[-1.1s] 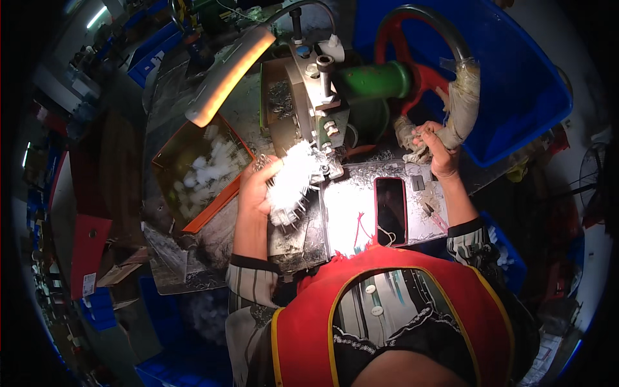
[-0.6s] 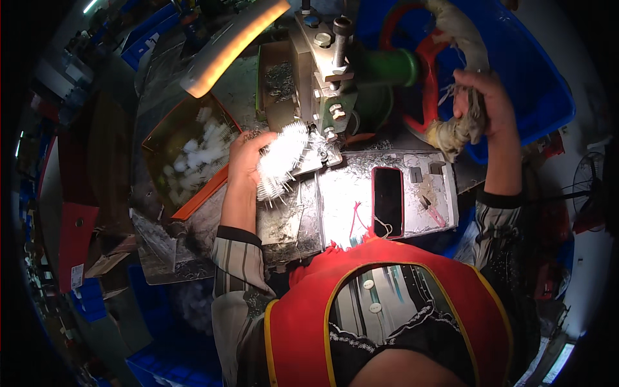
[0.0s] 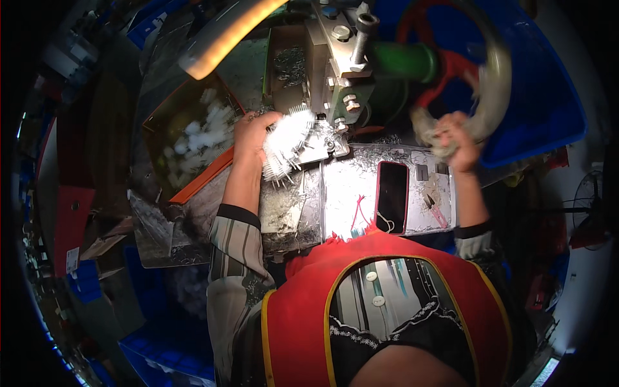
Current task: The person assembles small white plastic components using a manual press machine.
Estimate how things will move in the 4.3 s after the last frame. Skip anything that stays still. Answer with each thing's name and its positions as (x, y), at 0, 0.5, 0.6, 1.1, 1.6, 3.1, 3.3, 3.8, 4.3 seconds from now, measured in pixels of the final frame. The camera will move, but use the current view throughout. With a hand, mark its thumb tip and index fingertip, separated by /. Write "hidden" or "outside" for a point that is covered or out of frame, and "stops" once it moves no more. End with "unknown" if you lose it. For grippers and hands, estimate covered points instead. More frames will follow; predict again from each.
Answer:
bunch of small white bristle brushes: (287, 144) (282, 155) (284, 155) (289, 155) (286, 146) (288, 148) (288, 156) (288, 152) (292, 162)
left hand: (276, 116)/(274, 115) (274, 137)/(271, 127) (273, 137)/(270, 128) (278, 129)/(272, 124) (274, 120)/(270, 120) (278, 123)/(271, 118) (281, 133)/(275, 121) (281, 123)/(275, 114) (288, 131)/(281, 128)
right hand: (451, 115)/(448, 118) (463, 104)/(459, 106) (467, 98)/(463, 99) (472, 91)/(469, 98) (477, 61)/(477, 75) (446, 118)/(443, 124) (450, 119)/(446, 127) (467, 93)/(465, 99) (441, 139)/(446, 127)

